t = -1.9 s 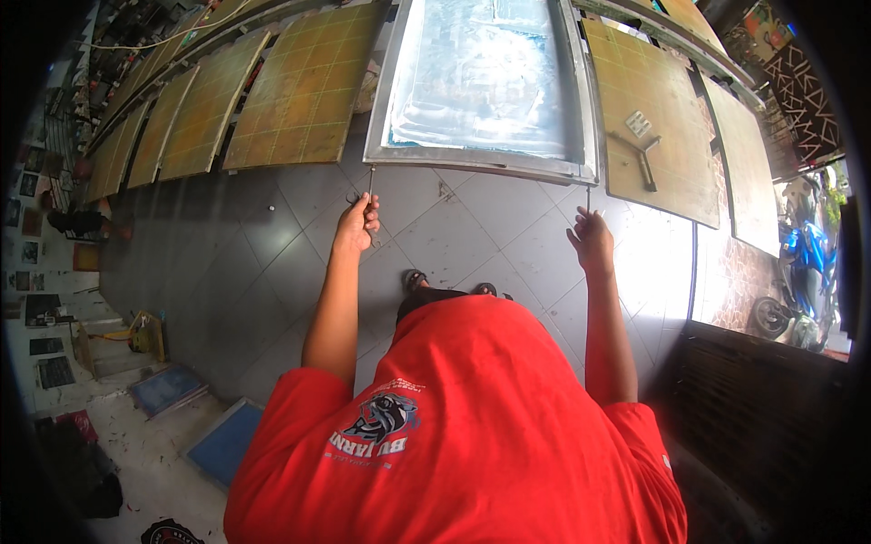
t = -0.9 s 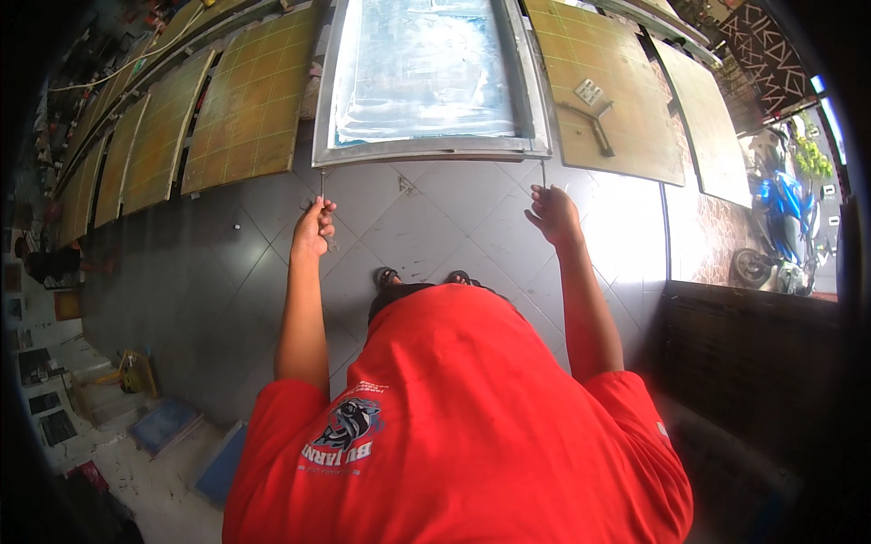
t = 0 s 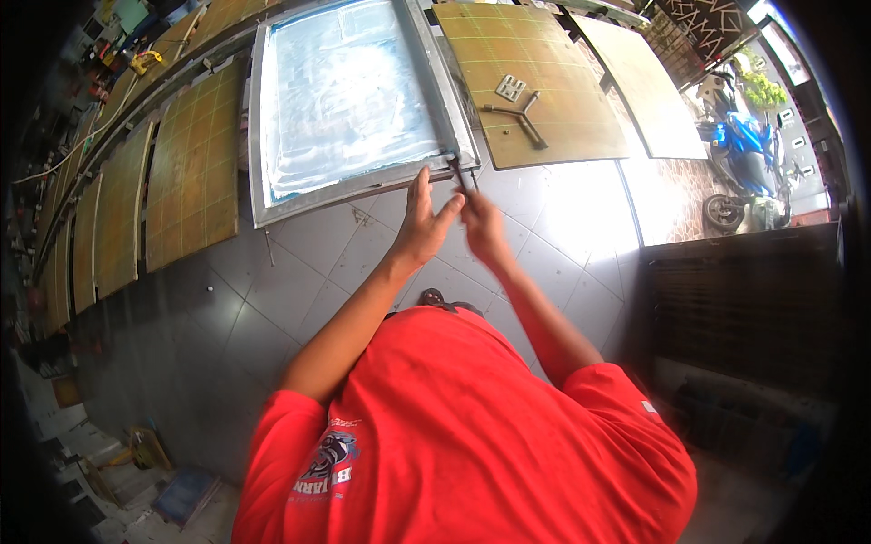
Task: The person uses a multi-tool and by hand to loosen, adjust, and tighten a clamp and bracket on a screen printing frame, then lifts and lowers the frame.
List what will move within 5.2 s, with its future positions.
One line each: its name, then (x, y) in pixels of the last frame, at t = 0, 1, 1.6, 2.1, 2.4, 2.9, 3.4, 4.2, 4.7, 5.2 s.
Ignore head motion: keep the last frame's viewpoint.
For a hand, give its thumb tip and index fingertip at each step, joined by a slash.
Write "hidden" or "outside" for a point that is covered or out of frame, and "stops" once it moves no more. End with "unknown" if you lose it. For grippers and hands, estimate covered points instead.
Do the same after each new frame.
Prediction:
Y-shaped socket wrench: (521, 114) (524, 111) (562, 116) (568, 99) (568, 99) (568, 99) (568, 99) (606, 166) (595, 207) (520, 248)
flat metal spanner: (459, 177) (526, 110) (560, 122) (564, 129) (564, 129) (565, 123) (538, 97) (552, 110) stops
left hand: (447, 194)/(434, 175) (334, 344)/(336, 347) (330, 372)/(332, 377) (331, 375)/(332, 379) (332, 382)/(336, 390) (331, 373)/(333, 381) (322, 372)/(324, 378) (322, 344)/(323, 347) (370, 280)/(366, 268) (486, 220)/(490, 201)
right hand: (462, 203)/(458, 200) (525, 124)/(537, 125) (562, 132)/(570, 135) (507, 136)/(508, 127) (508, 100)/(505, 98) (564, 137)/(568, 131) (546, 101)/(545, 100) (575, 194)/(578, 185) (553, 230)/(550, 216) unknown

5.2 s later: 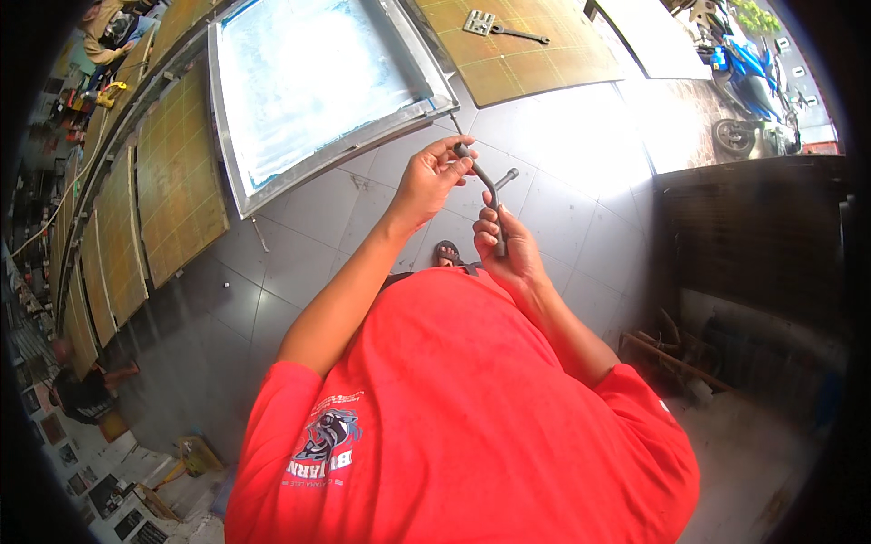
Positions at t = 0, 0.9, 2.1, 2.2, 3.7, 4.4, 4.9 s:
Y-shaped socket wrench: (493, 189) (502, 208) (514, 203) (517, 204) (480, 194) (484, 186) (482, 185)
left hand: (471, 162)/(472, 142) (474, 174)/(478, 169) (473, 210)/(477, 214) (474, 212)/(478, 214) (474, 153)/(475, 158) (475, 154)/(480, 163) (474, 153)/(482, 161)

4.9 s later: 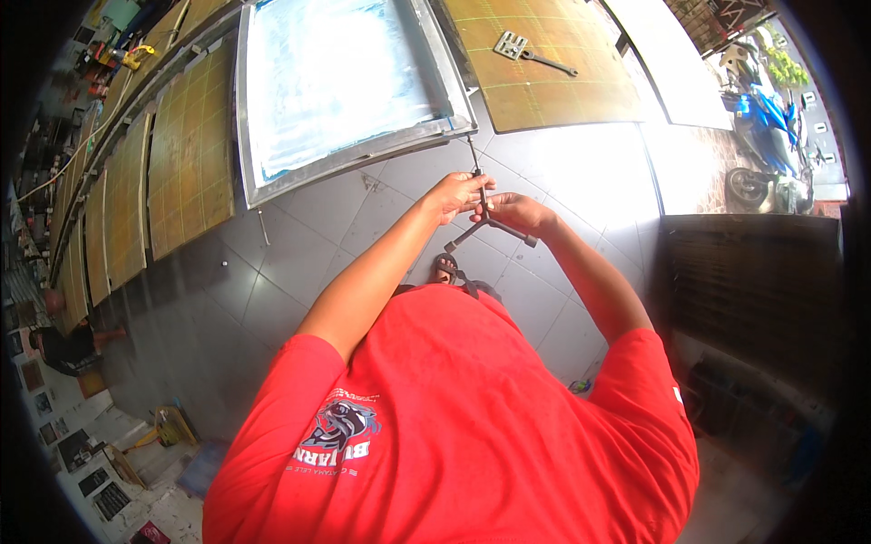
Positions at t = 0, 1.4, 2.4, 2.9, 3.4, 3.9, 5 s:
right hand: (488, 203)/(474, 211) (486, 203)/(480, 213) (479, 210)/(488, 218) (488, 209)/(481, 215) (487, 213)/(480, 218) (529, 240)/(498, 254) (479, 261)/(470, 227)

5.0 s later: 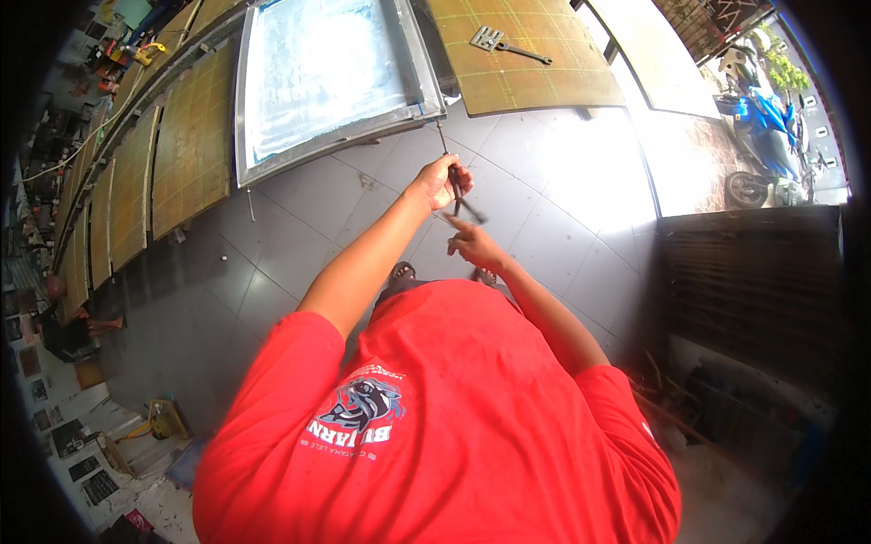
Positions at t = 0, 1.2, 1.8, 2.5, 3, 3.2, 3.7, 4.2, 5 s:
right hand: (456, 243)/(448, 211) (442, 248)/(422, 220) (458, 215)/(438, 223) (440, 237)/(435, 216) (455, 236)/(451, 230) (474, 228)/(475, 206) (471, 233)/(473, 198) (440, 246)/(431, 222) (453, 229)/(444, 235)

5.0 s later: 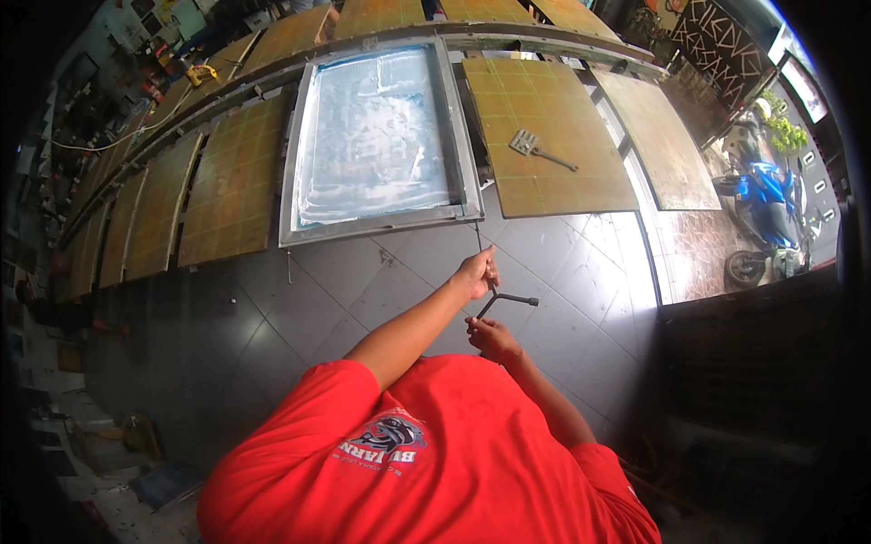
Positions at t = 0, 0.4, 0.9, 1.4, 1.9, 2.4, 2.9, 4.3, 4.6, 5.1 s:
Y-shaped socket wrench: (495, 296) (496, 302) (483, 299) (480, 300) (470, 306) (441, 324) (374, 388) (314, 319) (315, 319) (303, 319)
long metal bolt: (479, 235) (478, 238) (476, 239) (476, 236) (476, 240) (518, 268) (535, 162) hidden hidden hidden
left hand: (492, 244)/(487, 260) (493, 248)/(486, 261) (494, 245)/(486, 263) (488, 244)/(480, 261) (488, 251)/(485, 272) (491, 301)/(471, 314) (349, 335)/(357, 353) (311, 286)/(317, 290) (312, 285)/(318, 289) (310, 278)/(312, 289)
right hand: (473, 319)/(463, 323) (491, 316)/(495, 314) (508, 318)/(510, 313) (491, 321)/(489, 307) (494, 338)/(489, 317) (513, 266)/(507, 270) (540, 164)/(543, 169) (322, 328)/(327, 325) (325, 327)/(329, 325) (315, 324)/(315, 321)

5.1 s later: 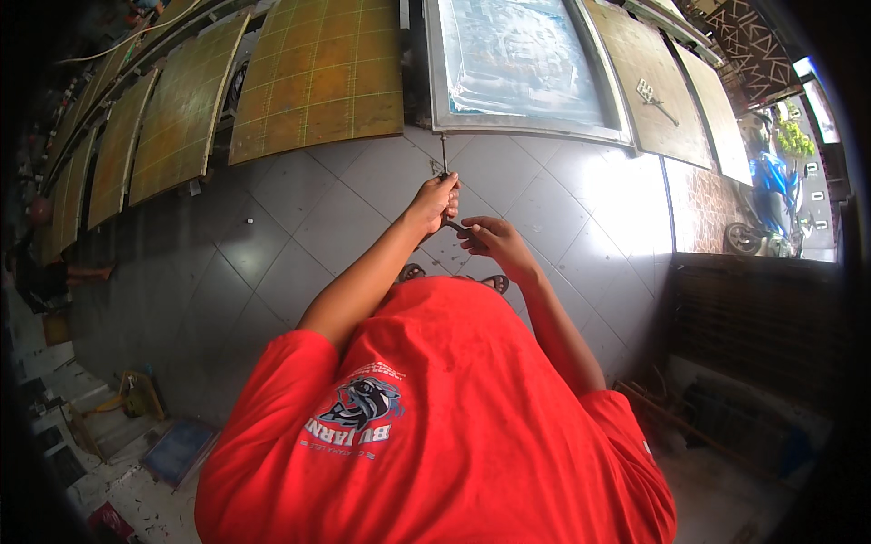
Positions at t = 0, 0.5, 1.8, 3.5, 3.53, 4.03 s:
right hand: (475, 227)/(464, 225) (462, 226)/(455, 229) (448, 201)/(440, 210) stops

